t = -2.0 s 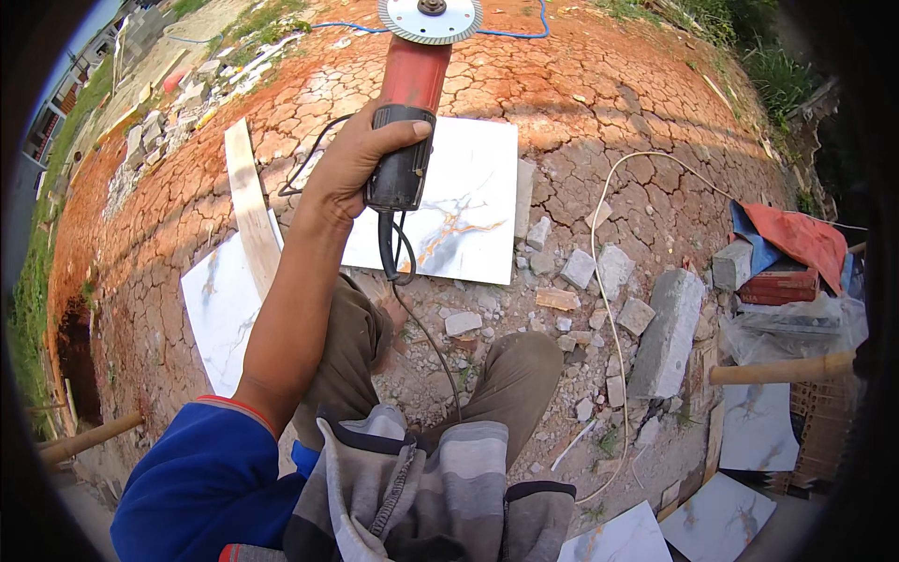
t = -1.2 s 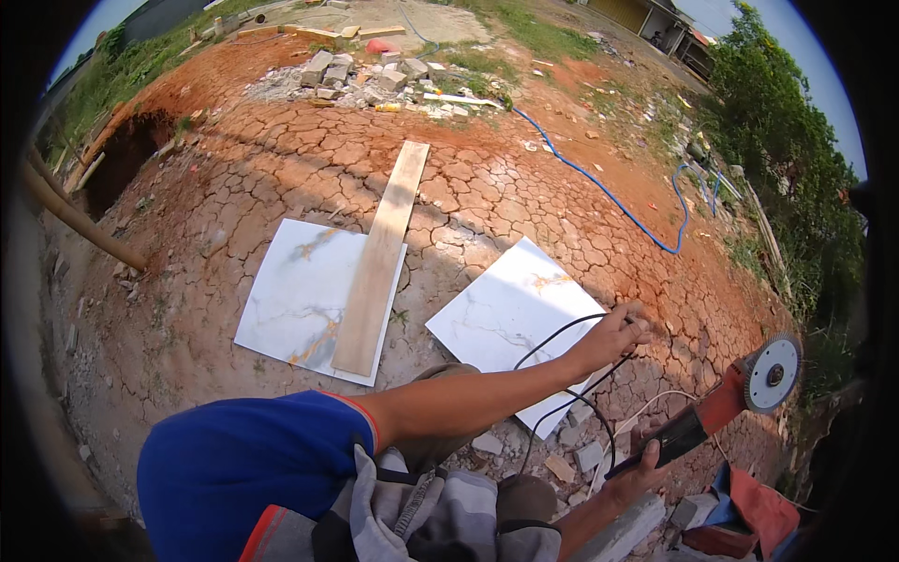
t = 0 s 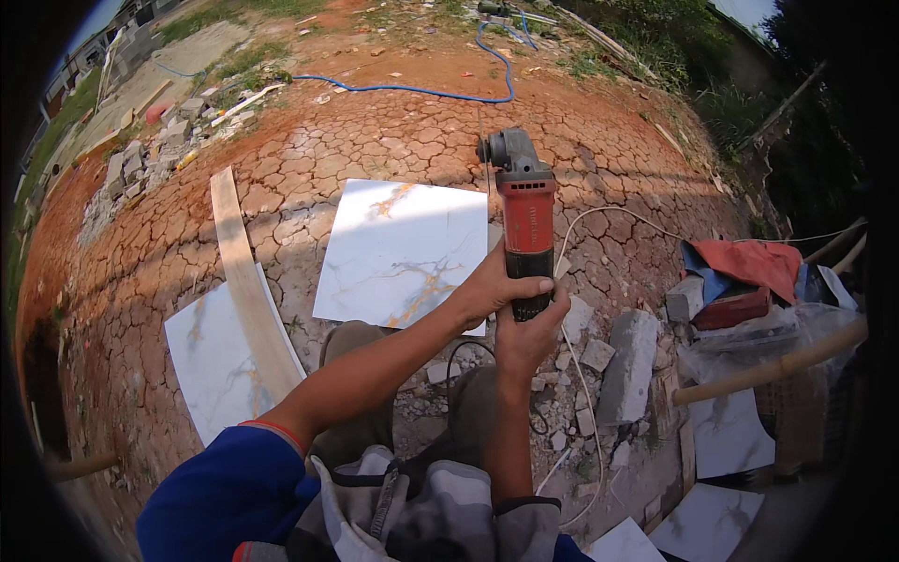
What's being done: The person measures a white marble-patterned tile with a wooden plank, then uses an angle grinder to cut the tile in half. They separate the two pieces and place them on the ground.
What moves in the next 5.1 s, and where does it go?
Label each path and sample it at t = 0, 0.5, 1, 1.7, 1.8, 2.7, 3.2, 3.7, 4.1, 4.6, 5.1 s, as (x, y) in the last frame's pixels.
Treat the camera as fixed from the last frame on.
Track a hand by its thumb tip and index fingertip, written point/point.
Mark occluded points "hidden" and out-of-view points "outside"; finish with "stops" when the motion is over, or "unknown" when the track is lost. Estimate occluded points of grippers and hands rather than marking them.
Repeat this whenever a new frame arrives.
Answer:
red and black corded angle grinder: (528, 222) (549, 252) (578, 284) (559, 267) (554, 249) (432, 188) stops
left hand: (548, 282)/(542, 248) (514, 317)/(554, 306) (565, 327)/(536, 329) (540, 299)/(528, 316) (528, 275)/(537, 300) (412, 200)/(426, 214) (424, 199)/(433, 201) stops
right hand: (509, 294)/(553, 281) (557, 279)/(535, 255) (597, 287)/(572, 281) (569, 272)/(547, 273) (538, 274)/(529, 272) (413, 209)/(432, 216) (426, 208)/(439, 214) stops

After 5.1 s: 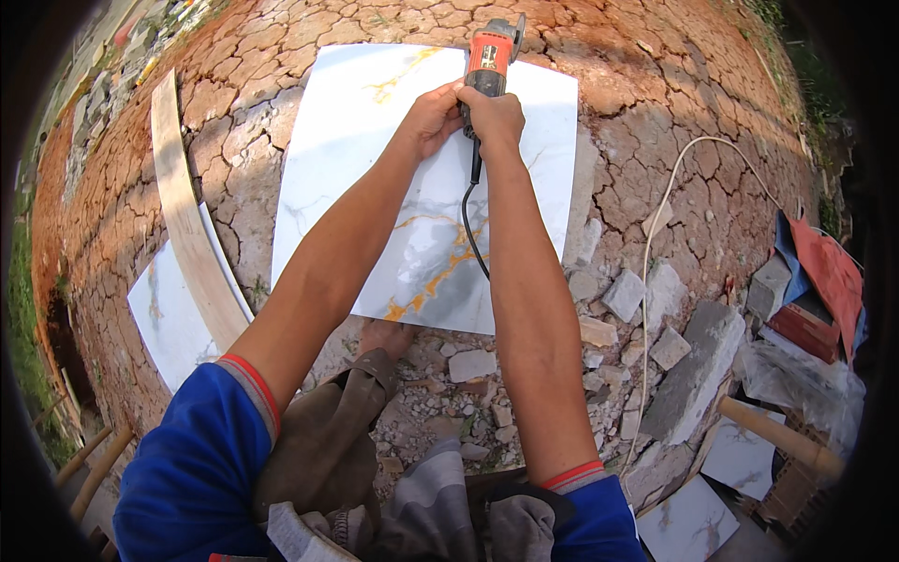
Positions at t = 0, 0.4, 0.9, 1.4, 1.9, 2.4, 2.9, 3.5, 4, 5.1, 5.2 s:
red and black corded angle grinder: (489, 62) (487, 65) (487, 70) (485, 80) (483, 87) (483, 87) (483, 96) (481, 109) (478, 123) (475, 154) (475, 155)
left hand: (462, 82)/(475, 81) (430, 128)/(431, 120) (430, 130)/(430, 120) (430, 130)/(430, 120) (389, 186)/(389, 170) (393, 187)/(392, 172) (394, 186)/(391, 172) (393, 185)/(390, 171) (397, 181)/(395, 165) outside outside
right hand: (458, 93)/(486, 107) (457, 99)/(486, 110) (460, 105)/(484, 117) (454, 117)/(486, 128) (452, 127)/(484, 134) (452, 124)/(483, 136) (454, 136)/(483, 146) (450, 151)/(481, 158) (447, 165)/(480, 173) (445, 200)/(478, 199) (445, 202)/(478, 201)

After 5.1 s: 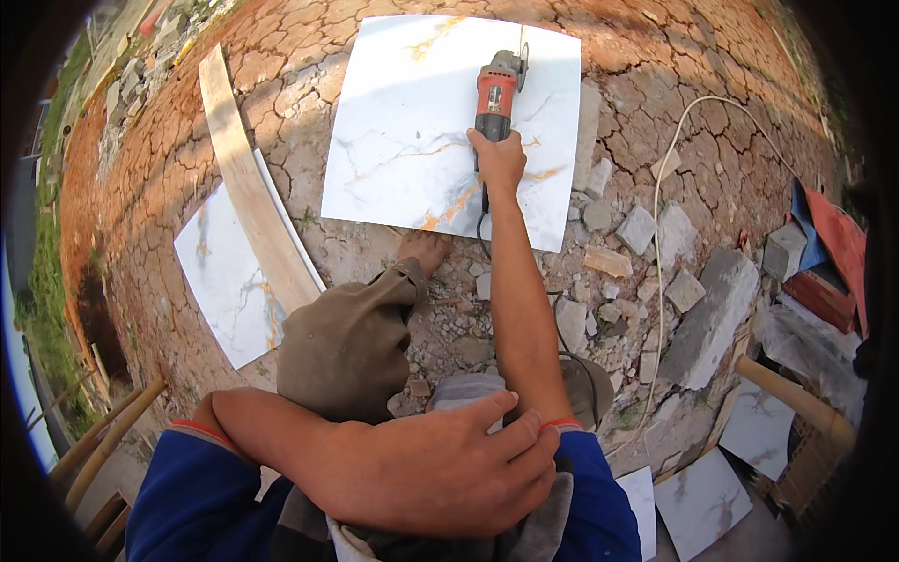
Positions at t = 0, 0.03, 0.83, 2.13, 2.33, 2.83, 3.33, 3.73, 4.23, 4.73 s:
red and black corded angle grinder: (496, 98) (496, 99) (494, 117) (490, 152) (489, 156) (490, 163) (568, 170) (531, 132) (487, 73) (505, 18)
white marble-patterned tile: (452, 124) (452, 124) (452, 124) (452, 124) (452, 124) (452, 124) (457, 127) (454, 107) (458, 97) (458, 97)
left hand: (508, 492)/(534, 465) (508, 492)/(533, 465) (504, 502)/(529, 475) (490, 513)/(517, 485) (490, 513)/(517, 488) (481, 516)/(499, 477) (437, 232)/(447, 239) (440, 201)/(449, 203) (332, 292)/(382, 305) (336, 325)/(357, 391)
right hand: (472, 133)/(501, 137) (472, 135)/(500, 138) (469, 155)/(499, 156) (464, 190)/(493, 191) (464, 195)/(496, 193) (463, 203)/(496, 199) (529, 206)/(555, 202) (500, 172)/(527, 166) (464, 110)/(494, 110) (479, 45)/(507, 54)

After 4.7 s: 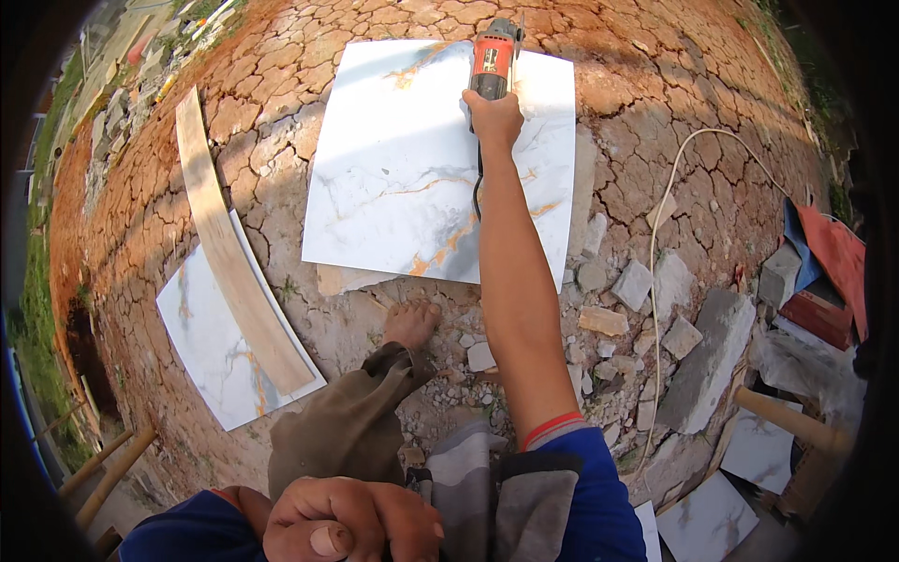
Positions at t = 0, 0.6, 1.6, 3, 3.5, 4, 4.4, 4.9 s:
red and black corded angle grinder: (492, 62) (491, 56) (492, 58) (492, 70) (491, 74) (490, 82) (490, 96) (489, 113)
left hand: (333, 532)/outside (328, 520)/outside (319, 533)/outside (312, 561)/outside unknown
right hand: (464, 95)/(495, 103) (465, 85)/(493, 97) (466, 87)/(493, 99) (467, 102)/(491, 112) (467, 106)/(491, 118) (467, 117)/(493, 127) (466, 131)/(494, 140) (465, 154)/(495, 159)

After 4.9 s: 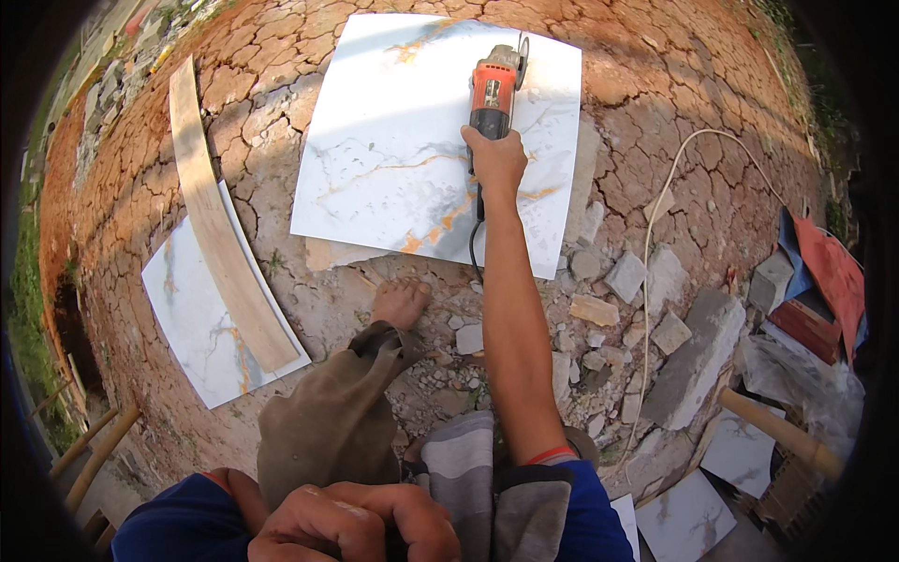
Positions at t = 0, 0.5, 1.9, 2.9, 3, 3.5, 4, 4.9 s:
red and black corded angle grinder: (493, 93) (490, 109) (482, 168) (477, 202) (476, 203) (473, 218) (471, 225) (467, 245)
right hand: (466, 132)/(495, 139) (461, 148)/(489, 156) (451, 211)/(482, 209) (446, 245)/(478, 239) (446, 248)/(478, 242) (442, 262)/(473, 255) (441, 269)/(472, 261) (436, 288)/(469, 277)

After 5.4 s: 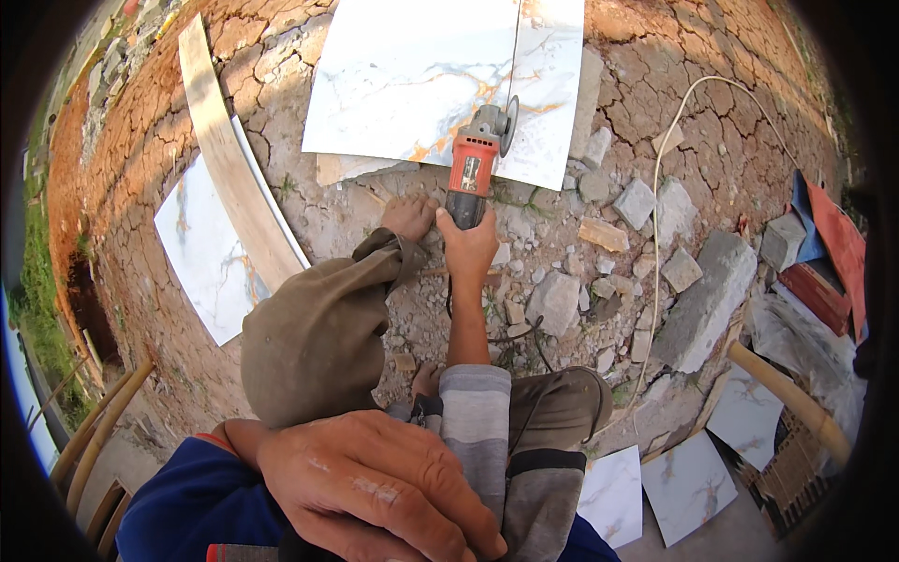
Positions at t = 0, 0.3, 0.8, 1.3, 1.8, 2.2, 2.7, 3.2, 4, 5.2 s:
red and black corded angle grinder: (473, 169) (510, 185) (681, 251) (546, 188) (474, 125) (491, 96) (486, 95) (487, 98) (477, 144) (471, 177)
left hand: outside/(476, 560) (152, 455)/(244, 478) (488, 208)/(509, 178) (187, 140)/(229, 182) (547, 490)/(544, 469) (515, 474)/(524, 447) (519, 476)/(528, 450) (521, 469)/(531, 452) (553, 462)/(549, 442) (475, 217)/(463, 202)
right hand: (442, 212)/(473, 203) (475, 230)/(502, 223) (633, 276)/(647, 273) (508, 238)/(536, 230) (442, 172)/(478, 166) (461, 139)/(493, 138) (456, 136)/(488, 138) (457, 140)/(489, 140) (445, 187)/(474, 183) (451, 219)/(473, 219)

